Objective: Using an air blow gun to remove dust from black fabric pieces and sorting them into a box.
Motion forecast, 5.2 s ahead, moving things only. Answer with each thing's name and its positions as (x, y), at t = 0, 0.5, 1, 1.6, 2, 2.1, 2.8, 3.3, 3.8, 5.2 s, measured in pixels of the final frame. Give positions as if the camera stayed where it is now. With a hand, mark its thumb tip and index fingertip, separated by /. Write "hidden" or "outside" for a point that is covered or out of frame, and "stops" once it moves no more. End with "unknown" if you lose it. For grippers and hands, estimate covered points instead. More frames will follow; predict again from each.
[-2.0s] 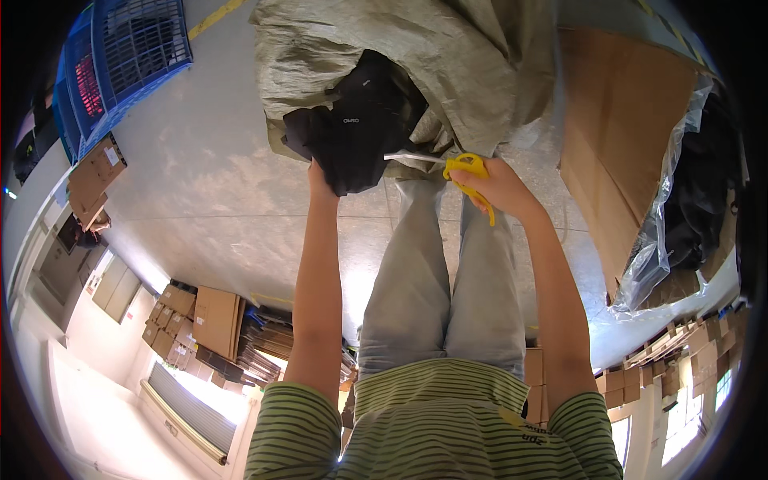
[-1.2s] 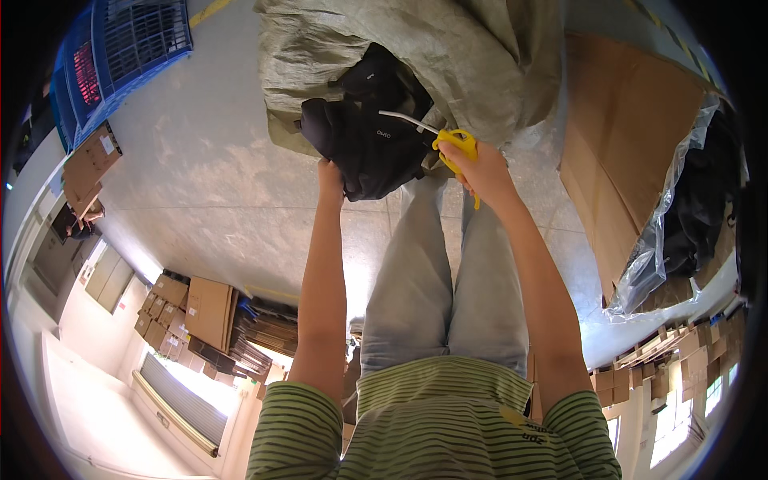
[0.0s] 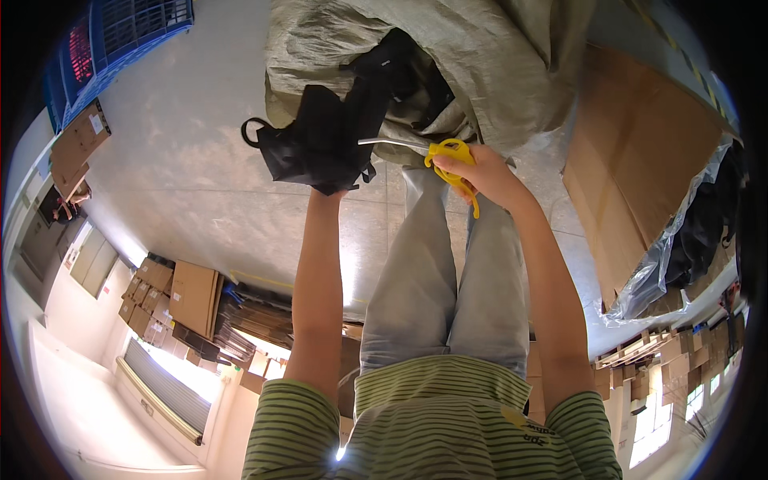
yellow air blow gun: (450, 155) (477, 134) (476, 140) (490, 133) (485, 129) (497, 134) (550, 229) (538, 187) (552, 176) (465, 162)
black fabric piece: (318, 144) (353, 147) (370, 156) (347, 127) (353, 135) (349, 126) (728, 238) hidden hidden hidden
black fabric piece: hidden hidden hidden hidden hidden hidden hidden (379, 68) (379, 67) (363, 146)
left hand: (337, 128)/(345, 109) (330, 127)/(342, 112) (347, 152)/(345, 130) (353, 148)/(362, 135) (355, 152)/(352, 135) (349, 126)/(327, 113) (702, 222)/(695, 196) (413, 87)/(410, 94) (381, 61)/(375, 80) (328, 132)/(337, 148)
right hand: (436, 156)/(449, 174) (459, 138)/(467, 157) (462, 148)/(471, 162) (472, 142)/(489, 156) (472, 136)/(479, 154) (488, 137)/(490, 156) (558, 217)/(530, 226) (541, 181)/(521, 202) (559, 168)/(539, 189) (452, 179)/(467, 192)

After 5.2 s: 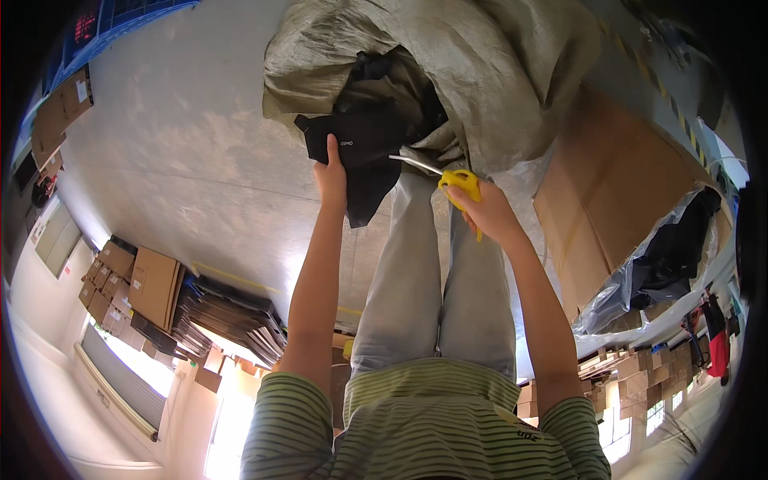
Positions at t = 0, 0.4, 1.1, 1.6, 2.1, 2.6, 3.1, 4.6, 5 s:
yellow air blow gun: (460, 184) (473, 181) (488, 191) (473, 211) (516, 229) (566, 170) (562, 66) (713, 187) (443, 116)
large olive woven sack: (426, 72) (426, 72) (426, 72) (426, 72) (426, 72) (426, 72) (415, 92) (426, 104) (412, 75)
black fabric piece: (360, 154) (369, 156) (382, 177) (346, 134) (690, 280) (670, 280) hidden hidden hidden
left hand: (329, 135)/(332, 151) (333, 136)/(344, 146) (373, 171)/(377, 152) (329, 127)/(331, 124) (704, 288)/(692, 251) (410, 135)/(409, 138) (336, 120)/(345, 118) (347, 154)/(365, 159) (277, 48)/(289, 45)
right hand: (446, 198)/(457, 210) (462, 189)/(467, 203) (482, 192)/(482, 208) (468, 211)/(468, 227) (515, 243)/(507, 240) (557, 169)/(546, 167) (540, 75)/(549, 78) (682, 177)/(664, 162) (445, 127)/(459, 126)

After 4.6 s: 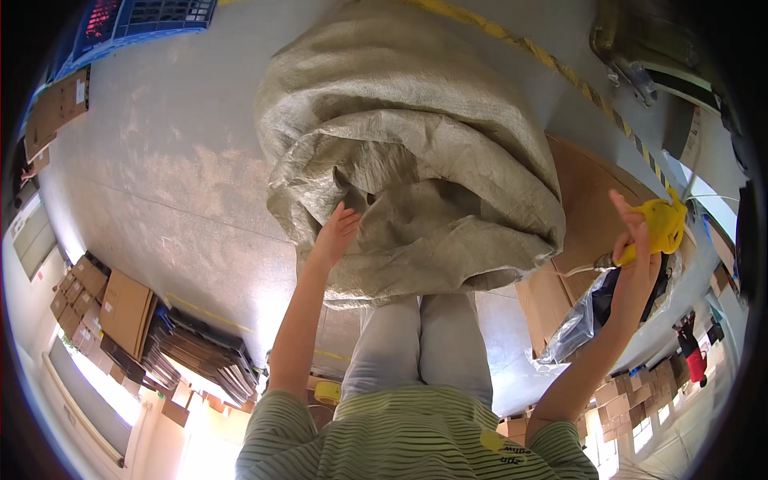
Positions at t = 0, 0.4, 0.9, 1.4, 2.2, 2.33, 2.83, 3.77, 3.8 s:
yellow air blow gun: (659, 224) (422, 173) (428, 65) (503, 170) (519, 175) (521, 181) (473, 232) (449, 230) (445, 234)
large olive woven sack: (408, 162) (398, 136) (358, 111) (394, 148) (392, 130) stops
black fabric piece: hidden hidden hidden hidden (393, 98) (392, 98) (396, 145) (359, 161) (360, 161)
left hand: (334, 205)/(349, 210) (277, 96)/(287, 93) (342, 57)/(319, 45) (441, 228)/(443, 217) (380, 86)/(393, 93) (384, 89)/(394, 93) (394, 147)/(369, 131) (318, 162)/(324, 167) (317, 161)/(326, 164)
right hand: (628, 222)/(614, 211) (423, 183)/(435, 182) (428, 86)/(446, 87) (499, 177)/(509, 181) (518, 174)/(500, 174) (520, 179)/(504, 181) (479, 226)/(470, 244) (440, 236)/(441, 253) (442, 236)/(442, 252)

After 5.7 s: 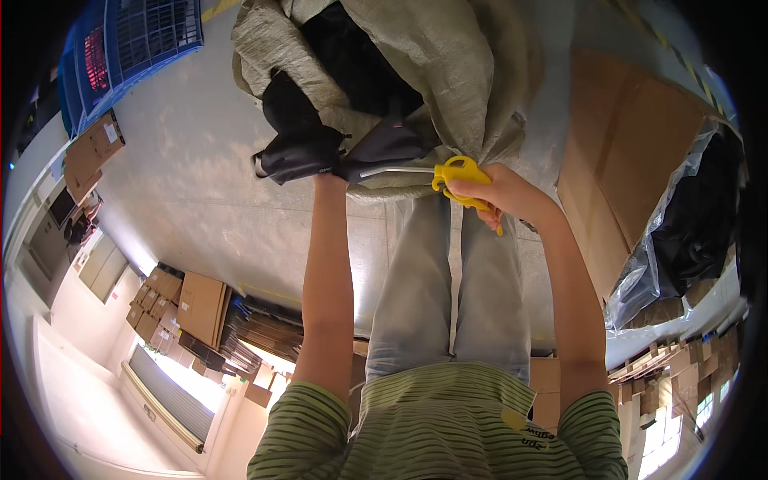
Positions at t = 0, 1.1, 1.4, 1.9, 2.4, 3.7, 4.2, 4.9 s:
yellow air blow gun: (460, 175) (595, 264) (698, 336) (679, 195) (688, 194) (675, 205) (683, 213) (592, 290)
clear plastic box liner: (642, 252) (642, 252) (642, 252) (642, 252) (642, 252) (726, 204) (659, 188) (660, 187)
black fabric piece: (318, 142) (718, 143) (731, 211) (697, 158) hidden hidden hidden hidden
right hand: (457, 164)/(476, 189) (603, 274)/(564, 270) (701, 340)/(696, 316) (687, 198)/(669, 193) (694, 197)/(676, 194) (680, 213)/(663, 201) (688, 217)/(672, 206) (596, 291)/(588, 289)

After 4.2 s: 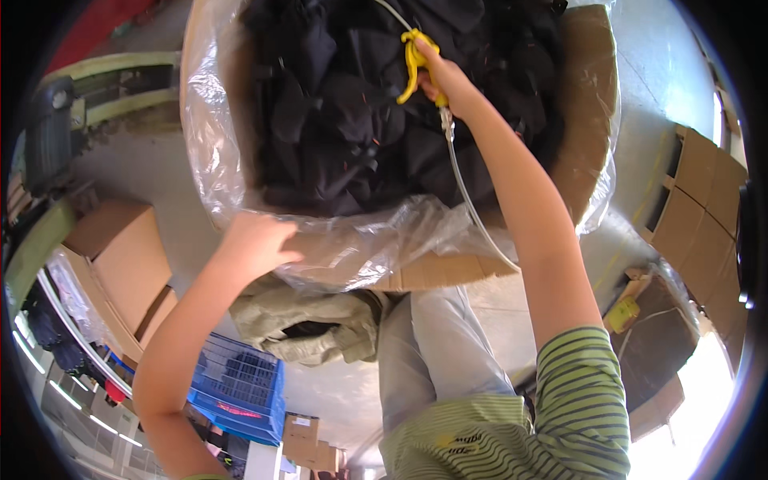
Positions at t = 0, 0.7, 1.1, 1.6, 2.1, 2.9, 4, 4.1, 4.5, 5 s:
yellow air blow gun: (416, 50) (506, 253) (521, 291) (561, 340) (455, 366) (401, 358) (357, 351) (349, 343) (350, 350) (347, 350)
clear plastic box liner: (330, 246) (333, 234) (327, 264) (322, 310) (309, 338) stops
black fabric piece: hidden hidden hidden hidden hidden (324, 318) (327, 339) (327, 335) (334, 328) (339, 345)
left hand: (296, 259)/(281, 238) (248, 287)/(266, 278) (254, 257)/(282, 249) (302, 321)/(309, 319) (343, 318)/(336, 313) (320, 329)/(311, 324) (334, 363)/(335, 350) (335, 360)/(336, 347) (344, 350)/(342, 340) (337, 359)/(349, 351)
right hand: (417, 42)/(413, 76) (499, 259)/(510, 249) (511, 294)/(517, 295) (558, 347)/(549, 321) (447, 366)/(459, 365) (400, 354)/(402, 361) (350, 353)/(363, 348) (349, 353)/(361, 348) (349, 357)/(361, 352) (348, 361)/(362, 354)

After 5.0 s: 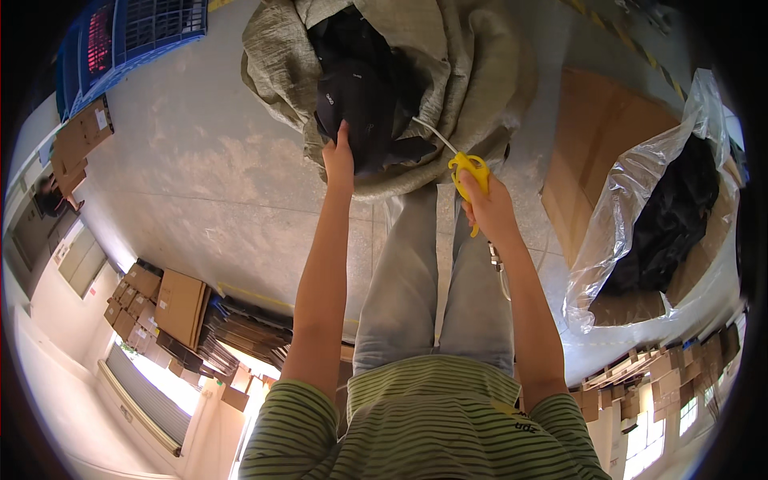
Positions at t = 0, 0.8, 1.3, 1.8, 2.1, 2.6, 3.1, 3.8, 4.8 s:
yellow air blow gun: (469, 172) (455, 192) (474, 172) (502, 196) (474, 216) (485, 229) (495, 240) (433, 230) (467, 191)
black fabric piece: (360, 118) (346, 160) (325, 167) (400, 210) (388, 237) (653, 234) (692, 229) hidden hidden
black fabric piece: hidden hidden hidden hidden hidden hidden hidden (378, 77) (364, 146)
left hand: (339, 123)/(349, 135) (328, 144)/(335, 127) (331, 164)/(341, 148) (404, 203)/(389, 195) (418, 257)/(409, 244) (675, 291)/(658, 286) (665, 301)/(669, 272) (407, 86)/(364, 66) (362, 118)/(355, 89)
right hand: (455, 178)/(455, 191) (456, 185)/(457, 207) (454, 187)/(453, 207) (501, 196)/(501, 213) (473, 213)/(480, 223) (500, 248)/(488, 257) (500, 256)/(484, 266) (444, 230)/(427, 251) (474, 184)/(467, 199)

